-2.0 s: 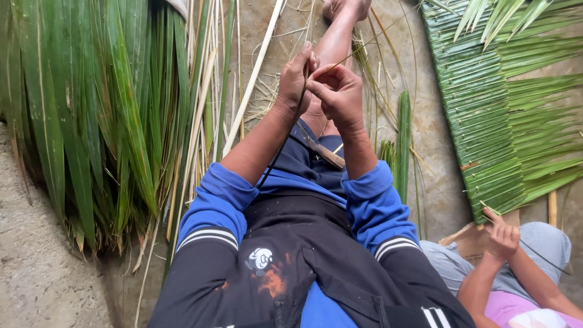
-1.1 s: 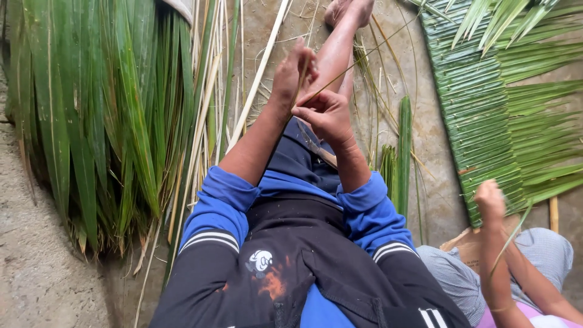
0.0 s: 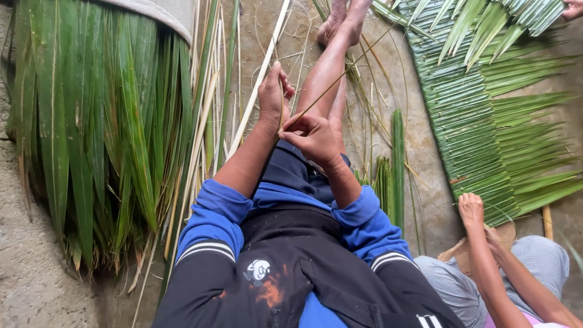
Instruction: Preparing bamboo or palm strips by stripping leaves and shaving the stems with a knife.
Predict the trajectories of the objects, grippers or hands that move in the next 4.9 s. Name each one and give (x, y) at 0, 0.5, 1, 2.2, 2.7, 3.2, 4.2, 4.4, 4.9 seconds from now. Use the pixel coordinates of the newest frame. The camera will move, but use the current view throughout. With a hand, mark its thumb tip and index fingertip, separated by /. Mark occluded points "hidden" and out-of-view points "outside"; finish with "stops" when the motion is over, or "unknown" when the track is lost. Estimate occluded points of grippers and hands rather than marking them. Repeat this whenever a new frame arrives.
thin green bamboo strip: (281, 132) (291, 109) (290, 118) (286, 125) (291, 107) (287, 123) (288, 115) (286, 118) (293, 98)
left hand: (275, 61)/(281, 78) (294, 78)/(301, 95) (292, 63)/(297, 82) (286, 65)/(290, 86) (292, 68)/(297, 88) (284, 67)/(289, 85) (282, 60)/(287, 76) (280, 58)/(285, 72) (291, 62)/(297, 76)
right hand: (279, 137)/(284, 126) (294, 108)/(300, 100) (290, 118)/(297, 108) (284, 129)/(291, 115) (295, 108)/(302, 97) (285, 123)/(293, 112) (293, 117)/(296, 109) (291, 121)/(293, 113) (299, 96)/(302, 92)

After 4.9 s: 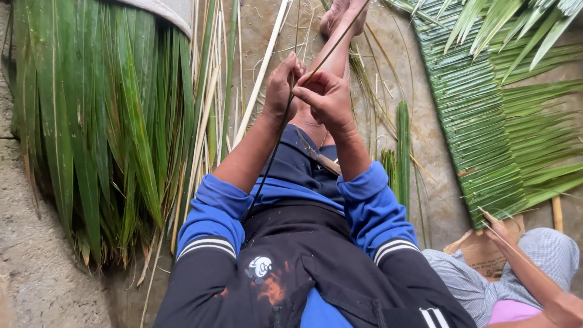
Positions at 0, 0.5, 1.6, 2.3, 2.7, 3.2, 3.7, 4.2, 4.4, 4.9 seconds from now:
thin green bamboo strip: (292, 93) (283, 114) (289, 103) (300, 81) (291, 98) (292, 102) (302, 79) (292, 99) (287, 112) (296, 86)
left hand: (290, 56)/(296, 70) (278, 50)/(282, 65) (287, 54)/(290, 70) (298, 48)/(304, 64) (283, 44)/(288, 59) (301, 48)/(311, 67) (296, 36)/(303, 55) (277, 32)/(287, 50) (274, 29)/(285, 48) (293, 43)/(299, 62)
right hand: (298, 92)/(302, 87) (288, 118)/(291, 108) (294, 104)/(296, 98) (306, 81)/(309, 74) (295, 99)/(299, 92) (296, 104)/(299, 99) (306, 80)/(310, 70) (297, 102)/(299, 92) (291, 115)/(293, 106) (303, 85)/(305, 77)

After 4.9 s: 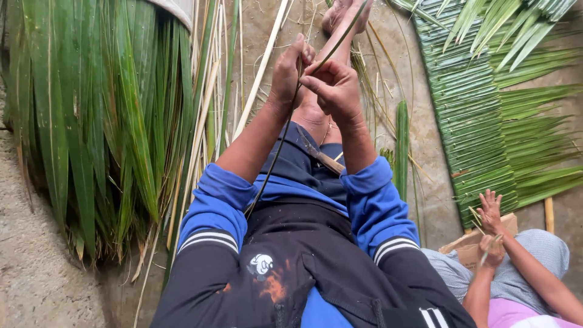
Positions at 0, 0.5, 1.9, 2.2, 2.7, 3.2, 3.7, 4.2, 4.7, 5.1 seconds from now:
thin green bamboo strip: (300, 82) (290, 103) (292, 117) (297, 112) (300, 123) (310, 136) (325, 122) (334, 126) (343, 125) (323, 98)
left hand: (297, 38)/(303, 58) (278, 40)/(284, 58) (283, 63)/(288, 79) (294, 83)/(297, 104) (278, 87)/(288, 108) (274, 85)/(282, 106) (292, 110)/(296, 136) (266, 121)/(279, 140) (286, 140)/(291, 163) (268, 142)/(280, 162)
right hand: (306, 81)/(309, 73) (294, 106)/(298, 97) (294, 120)/(295, 113) (294, 122)/(297, 113) (291, 132)/(296, 124) (288, 156)/(293, 147) (293, 149)/(297, 141) (295, 171)/(297, 163) (297, 175)/(293, 172) (298, 188)/(295, 187)

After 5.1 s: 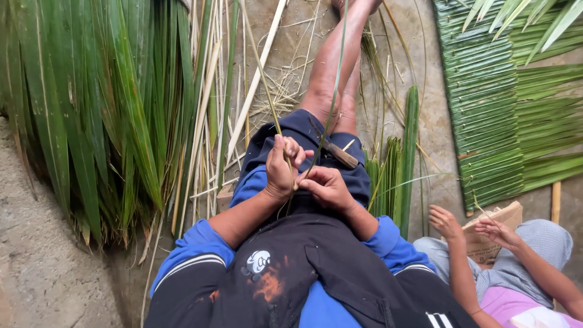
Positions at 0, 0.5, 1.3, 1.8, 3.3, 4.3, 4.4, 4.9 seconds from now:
thin green bamboo strip: (335, 91) (349, 84) (388, 82) (411, 52) stops
thin pale bamboo strip: hidden (274, 98) (241, 55) hidden hidden hidden hidden hidden
wooden-handled knife: (334, 150) (334, 150) (334, 150) (340, 144) (404, 69) (440, 76) (436, 79) (436, 84)
left hand: (274, 134)/(285, 154) (268, 118)/(275, 141) (237, 97)/(227, 95) (324, 87)/(333, 88) (338, 96)/(346, 87) (345, 148)/(356, 120) (354, 134)/(353, 100) (329, 158)/(335, 160)
right hand: (303, 182)/(300, 181) (338, 168)/(334, 176) (373, 155)/(376, 154) (327, 165)/(328, 147) (377, 90)/(382, 72) (390, 100)/(393, 79) (391, 101)/(393, 79) (389, 109)/(388, 87)

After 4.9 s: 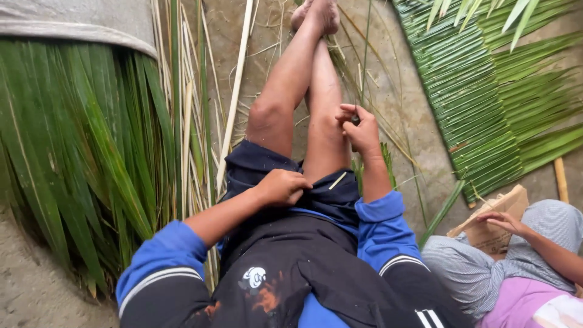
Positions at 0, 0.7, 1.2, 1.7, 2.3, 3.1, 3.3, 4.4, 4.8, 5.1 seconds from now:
wooden-handled knife: (354, 120) (342, 120) (336, 139) (328, 145) (249, 139) (228, 196) (228, 217) (287, 136) (263, 151) (246, 163)
wide bamboo strip, green with a pale inner face: (236, 91) (225, 100) (233, 97) (220, 103) (216, 149) (203, 181) (192, 189) (221, 155) (240, 153) (240, 147)
left hand: (300, 189)/(307, 190) (235, 136)/(223, 128) (220, 166)/(215, 162) (220, 172)/(216, 172) (218, 275)/(215, 279) (190, 247)/(186, 235) (187, 117)/(147, 100) (233, 182)/(214, 171) (226, 178)/(241, 194) (232, 169)/(239, 173)
right hand: (349, 127)/(342, 106) (335, 119)/(336, 100) (322, 144)/(324, 131) (324, 136)/(328, 124) (241, 134)/(238, 126) (201, 190)/(208, 194) (197, 224)/(208, 223) (282, 122)/(273, 116) (249, 144)/(240, 129) (236, 164)/(234, 166)

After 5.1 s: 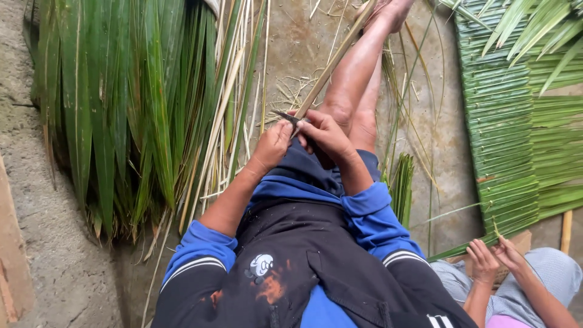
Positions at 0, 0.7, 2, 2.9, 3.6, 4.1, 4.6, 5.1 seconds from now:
wooden-handled knife: (301, 127) (303, 114) (427, 48) (328, 125) (377, 51) (379, 53) (379, 66) (381, 71)
wide bamboo strip, green with a pale inner face: (305, 108) (298, 101) (297, 127) (296, 104) (308, 122) (314, 124) (319, 130) (322, 133)
short pale bamboo shaving: hidden hidden (406, 33) (345, 158) hidden hidden hidden hidden
left hand: (291, 126)/(294, 133) (284, 127)/(289, 135) (277, 158)/(281, 169) (282, 131)/(284, 128) (290, 154)/(288, 152) (292, 159)/(290, 158) (297, 163)/(297, 163) (301, 165)/(302, 162)
right hand: (298, 122)/(296, 123) (314, 108)/(310, 101) outside (320, 102)/(323, 104) (370, 41)/(367, 40) (368, 45)/(369, 47) (378, 49)/(380, 55) (384, 47)/(386, 59)

